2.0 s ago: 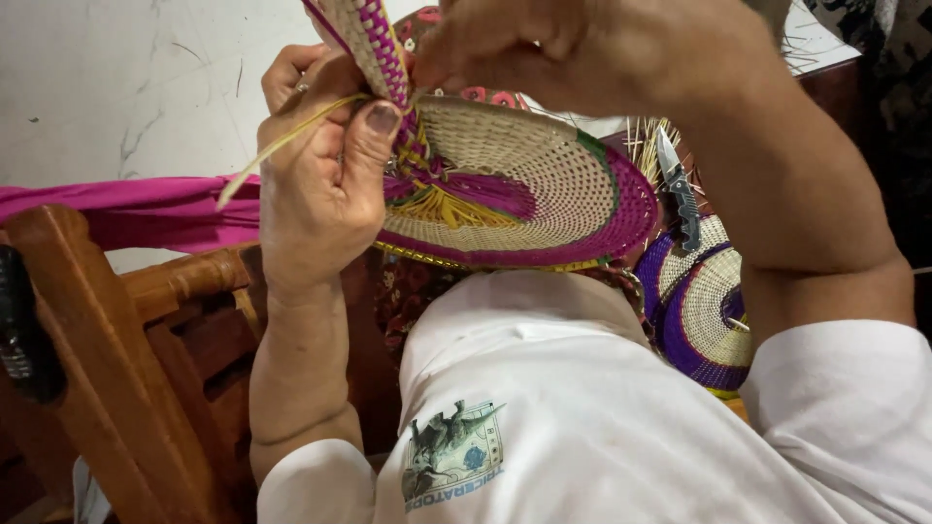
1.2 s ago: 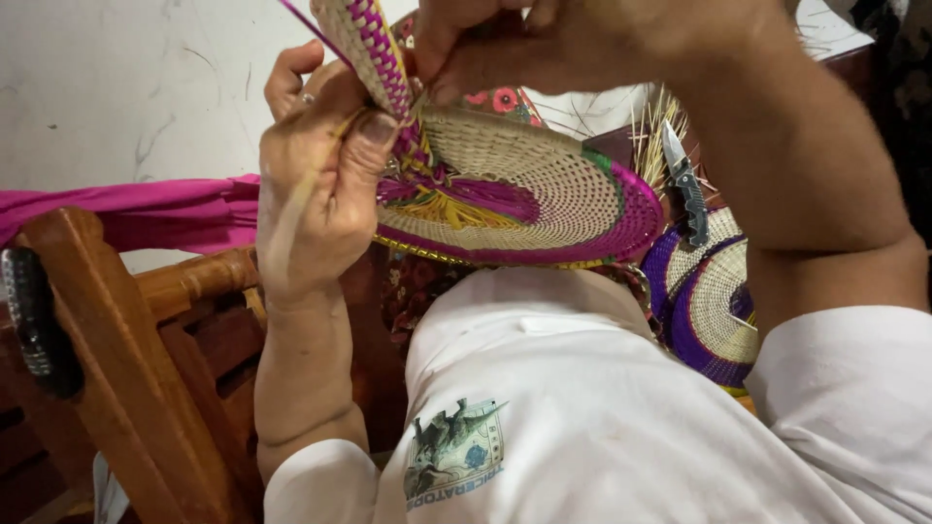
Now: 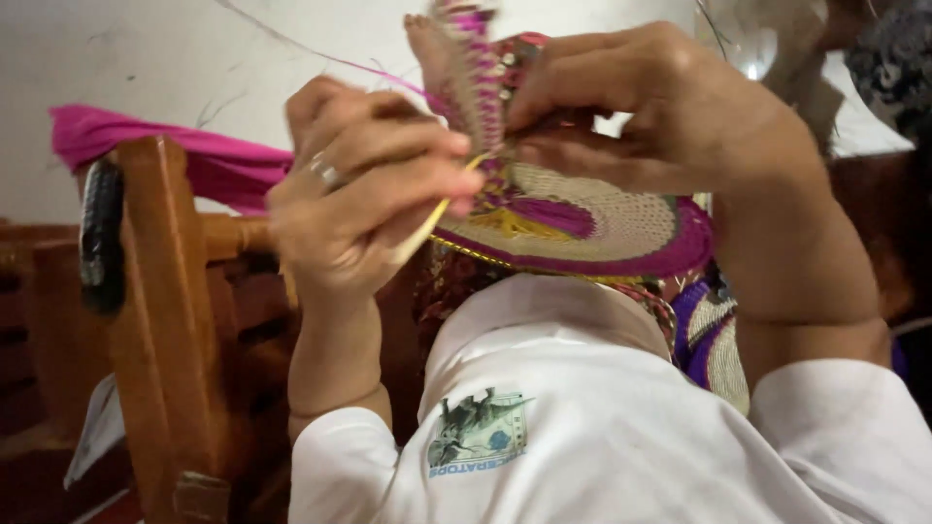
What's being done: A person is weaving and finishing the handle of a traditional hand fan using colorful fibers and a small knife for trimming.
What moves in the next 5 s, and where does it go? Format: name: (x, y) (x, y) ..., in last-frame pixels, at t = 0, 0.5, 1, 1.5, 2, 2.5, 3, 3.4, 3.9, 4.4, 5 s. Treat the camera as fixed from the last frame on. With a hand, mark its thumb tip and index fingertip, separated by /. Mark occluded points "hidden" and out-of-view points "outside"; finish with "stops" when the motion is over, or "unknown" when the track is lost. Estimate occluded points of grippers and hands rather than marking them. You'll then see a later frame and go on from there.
magenta and cream woven hand fan: (517, 208) (524, 198) (526, 195) (530, 192) (533, 191) (536, 190) (536, 192) (537, 190) (537, 189) (529, 184) (534, 181)
left hand: (465, 203)/(477, 174) (491, 186)/(470, 176) (468, 171)/(462, 175) (470, 162)/(461, 169) (472, 160)/(460, 159) (482, 164)/(457, 172) (480, 150)/(468, 150) (485, 150)/(470, 149) (489, 144)/(476, 142) (485, 128)/(476, 130) (520, 125)/(460, 45)
right hand: (519, 156)/(510, 138) (522, 147)/(525, 137) (529, 144)/(522, 133) (531, 145)/(523, 134) (534, 142)/(530, 133) (534, 143)/(525, 134) (536, 143)/(524, 132) (542, 144)/(526, 130) (541, 140)/(526, 129) (547, 142)/(516, 120) (522, 131)/(527, 128)

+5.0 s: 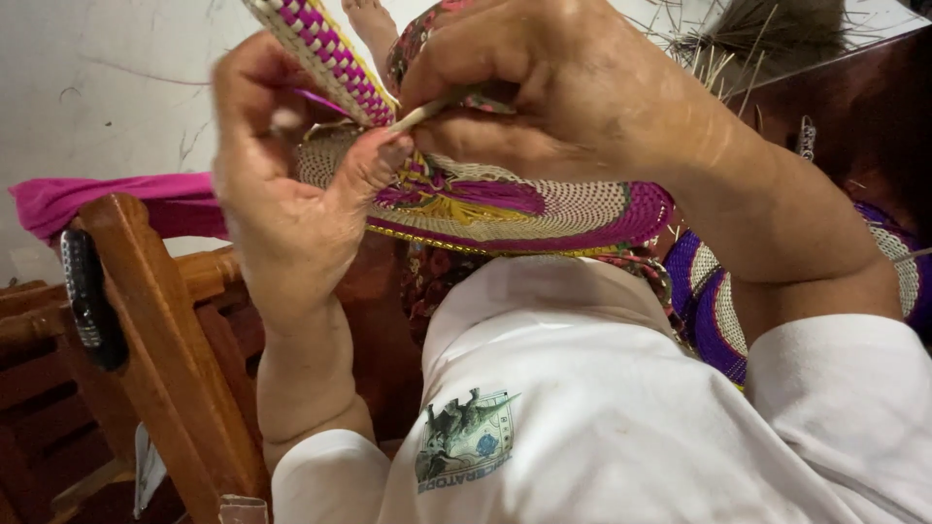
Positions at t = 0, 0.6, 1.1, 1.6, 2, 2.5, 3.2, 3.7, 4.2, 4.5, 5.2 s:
magenta and cream woven hand fan: (437, 186) (430, 181) (551, 250) (358, 289) (470, 308) (490, 297) (496, 299) (495, 303) (495, 297) (498, 304) (493, 296)
pointed wooden weaving stick: (441, 103) (337, 99) (207, 93) (444, 167) (525, 193) (528, 192) (541, 190) (538, 191) (536, 187) (535, 184) (532, 179)
left hand: (407, 128)/(313, 53) (356, 117)/(360, 96) (327, 77)/outside (335, 145)/(383, 148) (496, 180)/(514, 156) (511, 170)/(532, 157) (527, 168)/(538, 155) (520, 172)/(536, 157) (523, 173)/(542, 153) (526, 178)/(539, 151) (521, 172)/(540, 138)
right hand: (407, 137)/(414, 130) (415, 65)/(413, 62) (272, 95)/(270, 102) (494, 95)/(502, 103) (540, 199)/(531, 178) (560, 203)/(539, 178) (581, 195)/(549, 175) (578, 202)/(549, 180) (577, 200)/(552, 174) (580, 192)/(556, 170) (559, 193)/(544, 168)

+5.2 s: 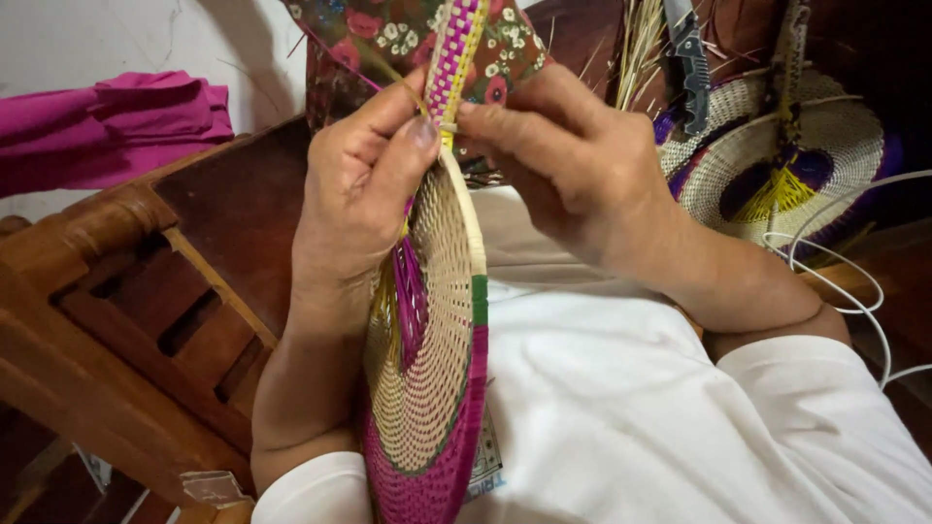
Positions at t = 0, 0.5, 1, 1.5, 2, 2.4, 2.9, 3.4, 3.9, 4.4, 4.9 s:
magenta and cream woven hand fan: (422, 306) (415, 306) (407, 310) (409, 315) (412, 316) (406, 317) (417, 316) (425, 311) (415, 314) (425, 311) (416, 316)
left hand: (435, 124)/(457, 58) (423, 117)/(451, 67) (409, 122)/(438, 63) (414, 125)/(449, 74) (417, 129)/(450, 72) (408, 126)/(446, 76) (425, 130)/(453, 80) (428, 119)/(452, 67) (415, 118)/(454, 71) (422, 121)/(456, 68) (416, 127)/(443, 64)
right hand: (494, 144)/(468, 112) (473, 141)/(461, 116) (457, 146)/(454, 122) (459, 149)/(452, 124) (468, 151)/(462, 121) (473, 148)/(464, 124) (473, 154)/(469, 126) (490, 150)/(476, 112) (477, 148)/(467, 118) (493, 155)/(472, 116) (463, 152)/(469, 134)

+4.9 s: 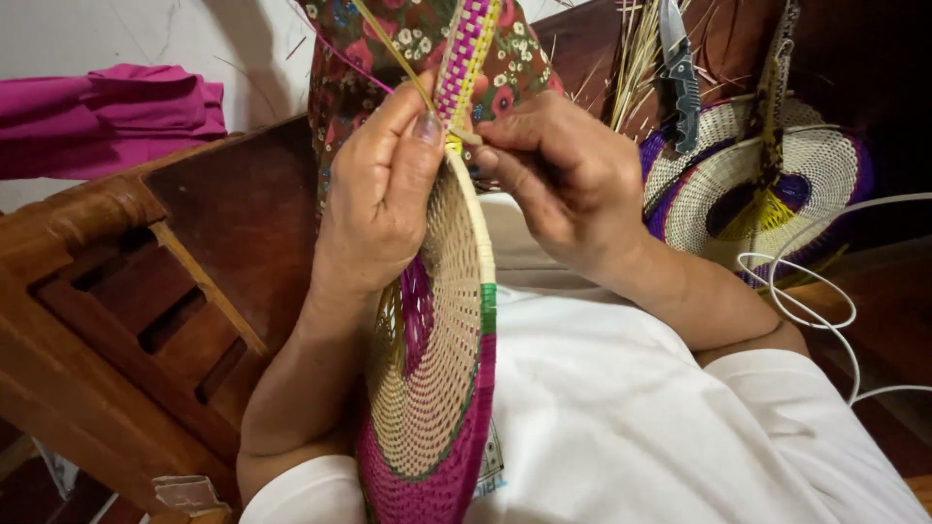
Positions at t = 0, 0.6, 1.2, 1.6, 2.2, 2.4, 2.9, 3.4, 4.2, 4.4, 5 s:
left hand: (439, 123)/(466, 65) (446, 117)/(487, 78) (449, 114)/(486, 81) (451, 111)/(472, 65) (459, 121)/(481, 71) (452, 115)/(488, 80) (445, 110)/(488, 89) (458, 126)/(485, 71) (445, 119)/(487, 86) (443, 121)/(485, 90) (444, 112)/(480, 76)
right hand: (480, 151)/(486, 134) (497, 148)/(495, 118) (505, 153)/(485, 115) (505, 153)/(489, 115) (501, 149)/(490, 117) (491, 148)/(491, 131) (496, 136)/(487, 119) (503, 155)/(480, 116) (509, 156)/(483, 120) (508, 158)/(484, 121) (505, 157)/(488, 112)

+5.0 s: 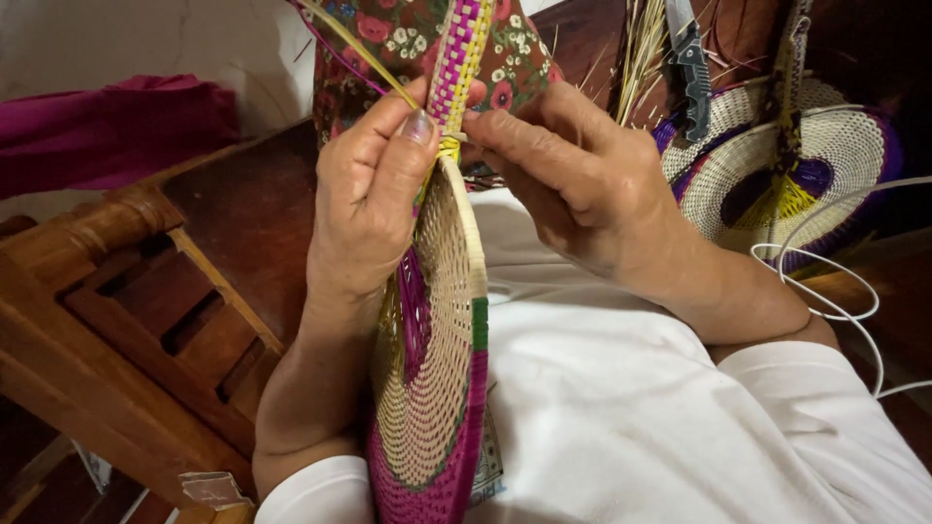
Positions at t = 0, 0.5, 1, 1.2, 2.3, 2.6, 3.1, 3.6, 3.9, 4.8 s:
pointed wooden weaving stick: (460, 137) (462, 139) (461, 134) (462, 133) (461, 133) hidden hidden hidden (456, 131) (494, 74)
left hand: (430, 117)/(468, 78) (422, 124)/(468, 78) (426, 119)/(412, 93) (415, 113)/(410, 107) (420, 124)/(413, 117) (429, 120)/(424, 109) (419, 118)/(412, 106) (423, 120)/(420, 100) (417, 123)/(415, 103) (424, 128)/(424, 112)
right hand: (498, 158)/(476, 114) (488, 155)/(471, 117) (486, 147)/(464, 113) (489, 146)/(463, 119) (498, 138)/(472, 109) (499, 140)/(474, 110) (498, 140)/(465, 113) (500, 138)/(471, 112) (494, 131)/(462, 116) (468, 110)/(458, 49)

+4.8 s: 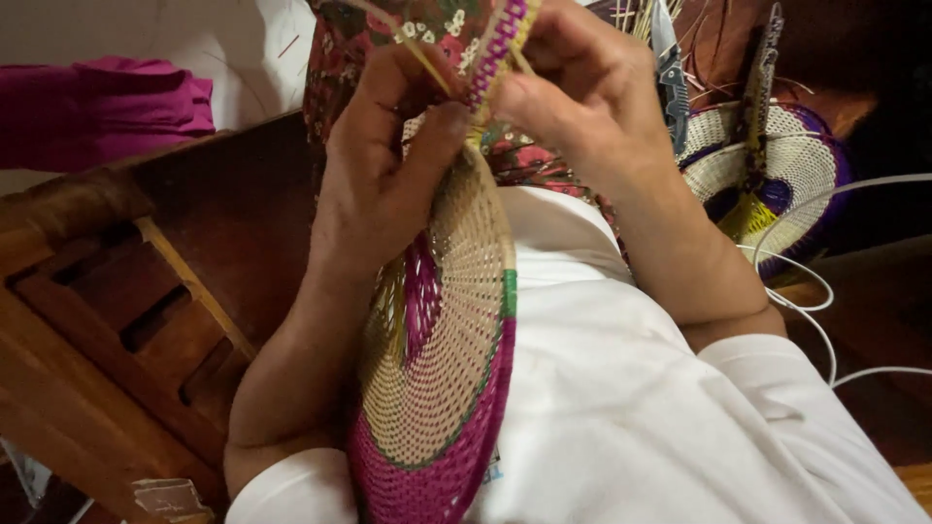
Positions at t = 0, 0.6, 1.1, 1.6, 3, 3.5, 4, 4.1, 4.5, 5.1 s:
magenta and cream woven hand fan: (433, 295) (377, 227) (246, 175) (180, 133) (249, 120) (233, 118) (225, 119) (220, 122) (216, 122) (207, 119)
black-handled knife: (668, 76) (668, 76) (668, 76) (668, 76) hidden (696, 14) (605, 5) hidden outside hidden
pointed wooden weaving stick: (521, 63) hidden hidden hidden hidden hidden (620, 144) (553, 130) (485, 119) (439, 118)
left hand: (455, 108)/(456, 92) (407, 6)/outside outside outside outside outside outside outside outside outside
right hand: (496, 94)/(486, 37) outside outside outside (648, 86)/(672, 47) (659, 22)/outside (532, 125)/outside (500, 105)/outside (478, 94)/outside (498, 51)/outside

